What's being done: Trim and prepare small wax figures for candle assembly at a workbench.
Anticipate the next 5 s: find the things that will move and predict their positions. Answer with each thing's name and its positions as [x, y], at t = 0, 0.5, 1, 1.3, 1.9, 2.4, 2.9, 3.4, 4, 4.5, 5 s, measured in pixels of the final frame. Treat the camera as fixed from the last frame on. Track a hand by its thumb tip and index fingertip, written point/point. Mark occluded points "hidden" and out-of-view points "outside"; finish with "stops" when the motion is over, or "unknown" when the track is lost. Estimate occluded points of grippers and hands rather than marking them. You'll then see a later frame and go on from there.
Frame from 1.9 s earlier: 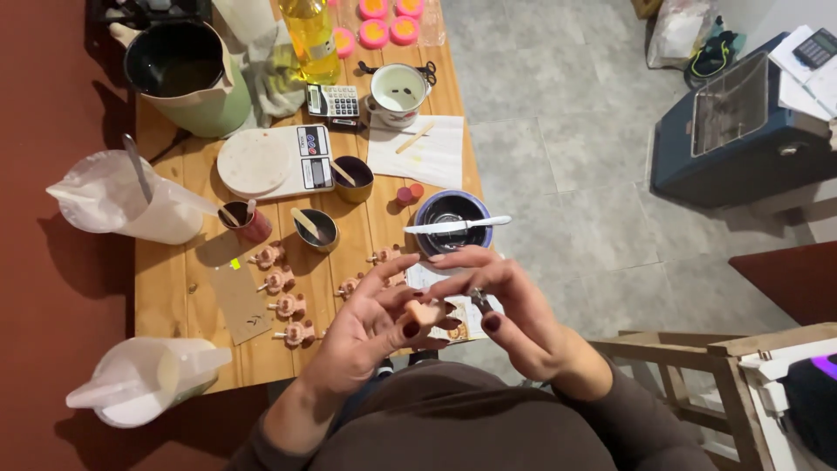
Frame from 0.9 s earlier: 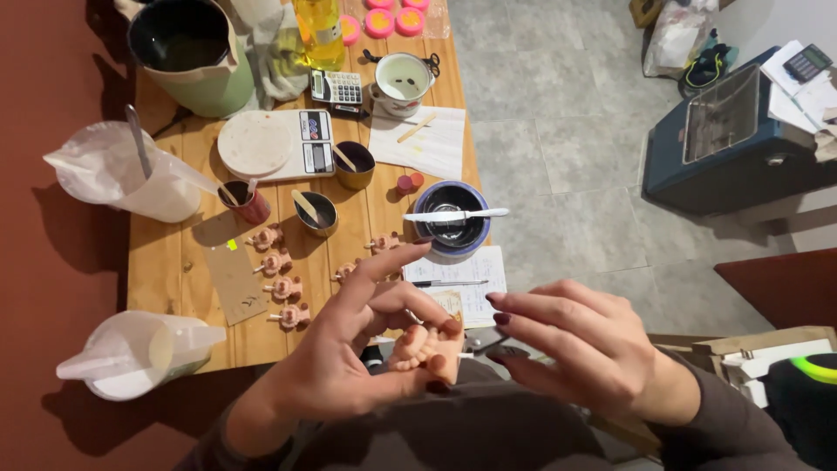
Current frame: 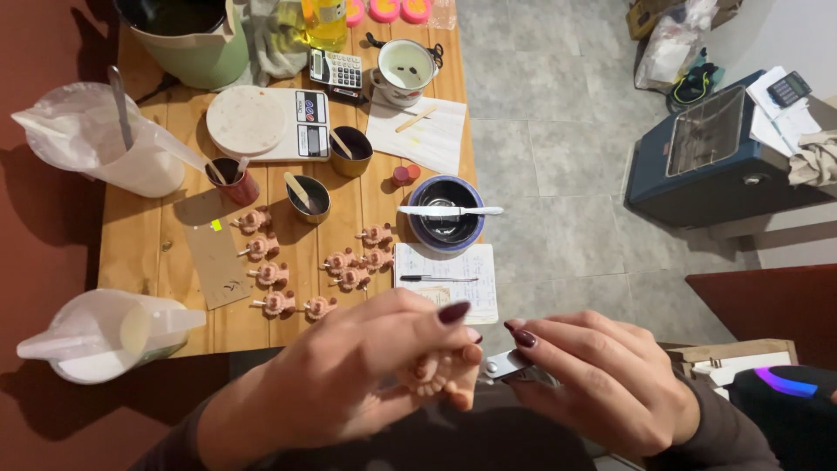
peach wax lion figure: [442, 373] [443, 374] [442, 370] [445, 372] [442, 364] [440, 358] [436, 360] [433, 358] [433, 354] [435, 363] [442, 372]
metal nail clippers: [505, 365] [506, 367] [501, 362] [504, 366] [500, 355] [496, 349] [494, 352] [491, 348] [489, 350] [496, 357] [503, 358]
left hand: [456, 387]/[464, 302] [459, 382]/[471, 306] [453, 381]/[461, 300] [453, 383]/[464, 301] [454, 385]/[460, 285] [460, 381]/[453, 269] [456, 384]/[446, 267] [447, 377]/[440, 269] [444, 373]/[441, 265] [440, 386]/[438, 266] [442, 393]/[450, 290]
right hand: [515, 377]/[530, 331] [517, 374]/[528, 335] [528, 349]/[525, 322] [531, 355]/[527, 327] [512, 353]/[516, 313] [516, 340]/[516, 314] [534, 351]/[518, 315] [524, 342]/[514, 315] [522, 342]/[515, 315] [522, 339]/[519, 313] [523, 340]/[526, 316]

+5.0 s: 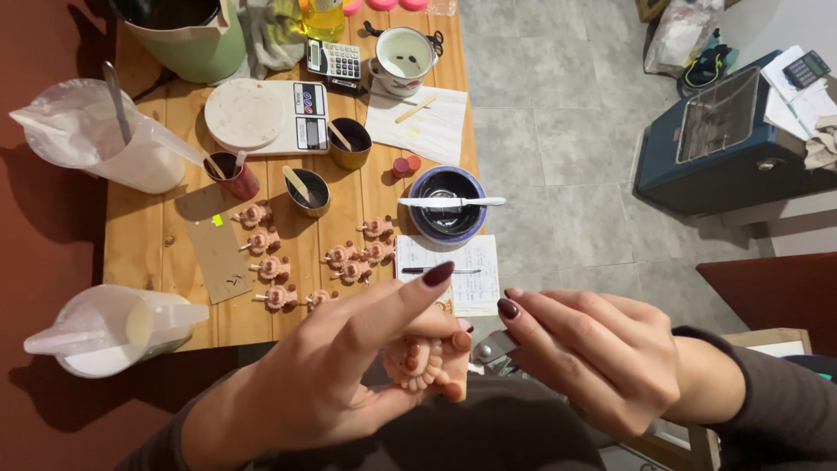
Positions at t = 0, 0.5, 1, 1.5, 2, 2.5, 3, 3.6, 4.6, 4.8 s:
metal nail clippers: [494, 348] [500, 359] [500, 364] [495, 360] [494, 359] [496, 359] [491, 357] [489, 353] [488, 336] [525, 323]
left hand: [432, 384]/[432, 278] [441, 382]/[448, 288] [439, 386]/[450, 292] [447, 386]/[447, 287] [445, 384]/[447, 283] [438, 387]/[443, 287] [439, 385]/[440, 274] [443, 383]/[431, 257] [435, 374]/[421, 254] [436, 363]/[433, 279]
right hand: [515, 330]/[517, 305] [521, 341]/[523, 317] [519, 346]/[522, 318] [523, 349]/[519, 318] [516, 344]/[522, 320] [517, 346]/[522, 321] [522, 348]/[512, 320] [524, 348]/[511, 317] [505, 332]/[504, 299] [521, 343]/[519, 300]

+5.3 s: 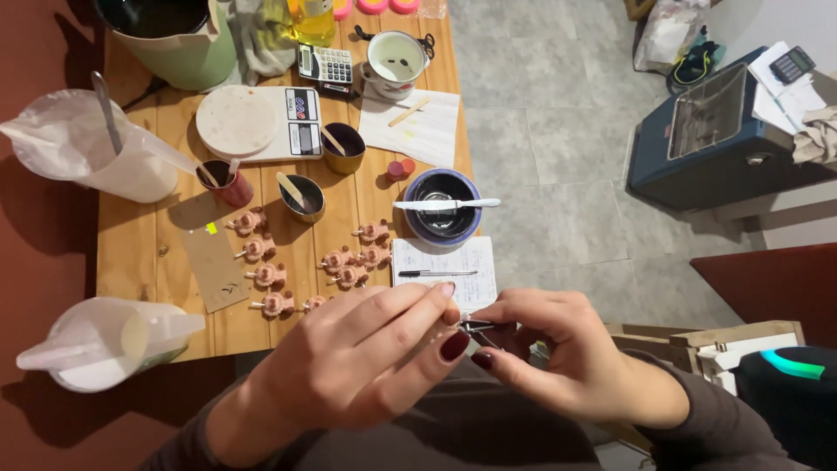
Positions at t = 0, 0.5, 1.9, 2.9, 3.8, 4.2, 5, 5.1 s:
peach wax lion figure: [442, 323] [448, 322] [451, 322] [451, 342] [450, 339] [447, 341] [426, 345] [427, 344]
metal nail clippers: [481, 331] [481, 326] [480, 332] [475, 341] [474, 337] [475, 341] [539, 262] [509, 263]
left hand: [447, 345]/[453, 326] [454, 346]/[471, 333] [444, 346]/[449, 327] [418, 345]/[444, 323] [436, 348]/[442, 328] [437, 330]/[446, 311] [445, 371]/[391, 230] [442, 370]/[392, 227]
right hand: [487, 355]/[473, 325] [489, 347]/[475, 315] [485, 349]/[483, 331] [485, 371]/[476, 341] [477, 358]/[488, 347] [477, 355]/[484, 347] [546, 287]/[521, 283] [526, 275]/[494, 255]

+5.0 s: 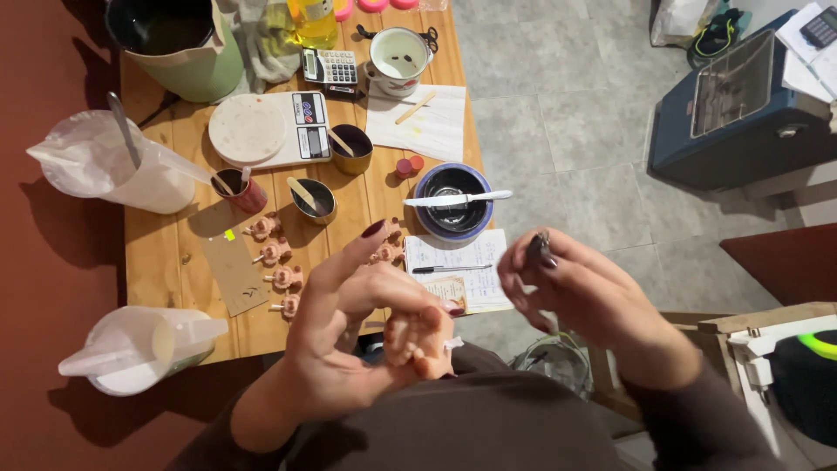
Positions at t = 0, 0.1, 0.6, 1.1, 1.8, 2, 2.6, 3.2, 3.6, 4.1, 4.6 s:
peach wax lion figure: [418, 340] [421, 338] [443, 342] [446, 355] [443, 348] stops
metal nail clippers: [540, 249] [513, 252] [525, 324] [504, 342] [496, 341] [492, 339] [494, 347] [496, 342] stops
left hand: [443, 365]/[373, 227] [440, 364]/[377, 224] [456, 373]/[430, 239] [464, 377]/[436, 253] [466, 375]/[432, 246] [465, 372]/[428, 242] [464, 371]/[432, 245] [462, 373]/[432, 246] [465, 374]/[430, 245] [460, 366]/[429, 240] [462, 375]/[431, 248]
right hand: [548, 274]/[523, 271] [530, 263]/[497, 245] [532, 327]/[529, 289] [529, 346]/[526, 309] [524, 341]/[522, 306] [555, 360]/[518, 305] [521, 345]/[514, 317] [519, 334]/[517, 303] [539, 356]/[504, 307] [530, 330]/[507, 303] [513, 340]/[507, 299]

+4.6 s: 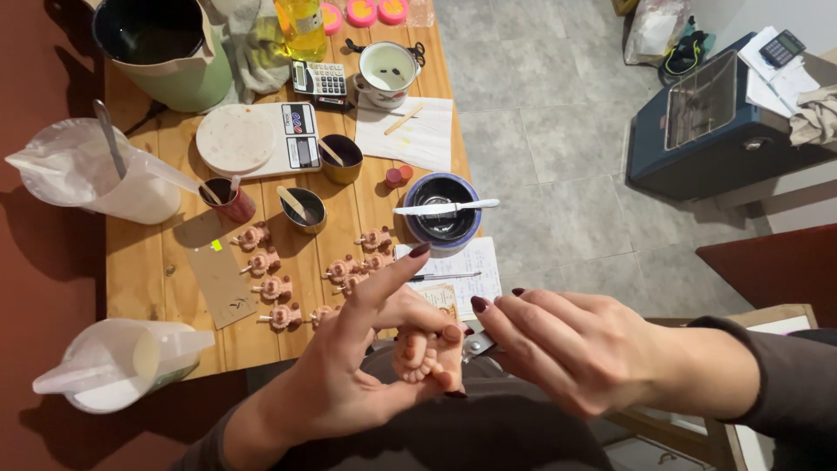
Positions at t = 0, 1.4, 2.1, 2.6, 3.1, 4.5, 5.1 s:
peach wax lion figure: [426, 356] [426, 356] [425, 351] [434, 350] [450, 355] [465, 352] [463, 354]
metal nail clippers: [479, 344] [477, 346] [474, 341] [537, 308] [522, 316] [496, 337] [498, 345]
left hand: [449, 380]/[418, 253] [446, 378]/[426, 271] [440, 370]/[425, 262] [444, 351]/[442, 298] [448, 353]/[455, 309] [456, 358]/[448, 343] [457, 358]/[453, 337]
right hand: [499, 344]/[493, 303] [505, 336]/[489, 300] [517, 344]/[485, 308] [536, 331]/[504, 313] [481, 346]/[485, 342] [511, 350]/[514, 310] [508, 360]/[517, 313]

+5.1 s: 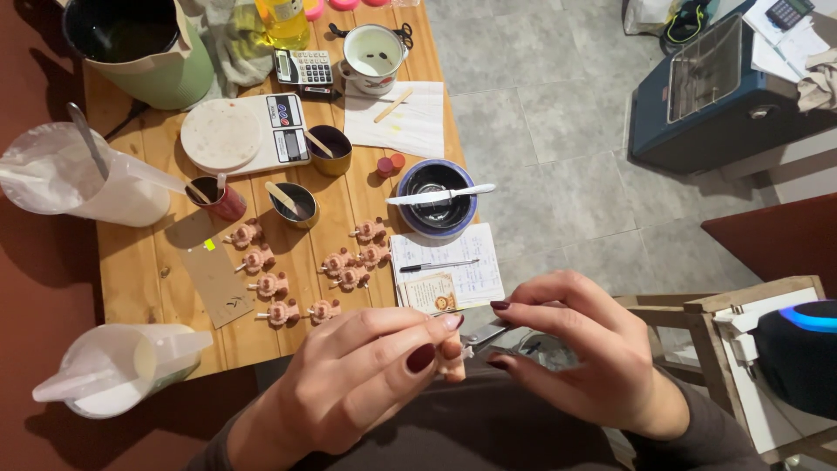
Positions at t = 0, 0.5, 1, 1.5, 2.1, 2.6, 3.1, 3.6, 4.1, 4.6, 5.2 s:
peach wax lion figure: [449, 356] [435, 360] [427, 359] [425, 357] [424, 358] [423, 359] [437, 362] [455, 366] [463, 370] [435, 376] [431, 374]
metal nail clippers: [490, 340] [493, 347] [481, 347] [477, 341] [478, 342] [473, 337] [512, 407] [516, 353] [497, 329] [493, 350] [495, 355]
left hand: [445, 359]/[434, 342] [451, 379]/[413, 274] [442, 378]/[407, 271] [446, 380]/[407, 243] [443, 386]/[412, 242] [441, 384]/[409, 242] [446, 357]/[425, 314] [442, 365]/[442, 359] [454, 367]/[456, 376] [458, 373]/[440, 313] [448, 388]/[421, 307]
right hand: [502, 354]/[508, 307] [510, 348]/[509, 307] [533, 358]/[498, 302] [499, 356]/[480, 314] [530, 350]/[490, 301] [522, 351]/[478, 304] [528, 400]/[498, 356] [528, 374]/[516, 336] [519, 351]/[503, 312] [520, 341]/[512, 316] [518, 343]/[517, 321]

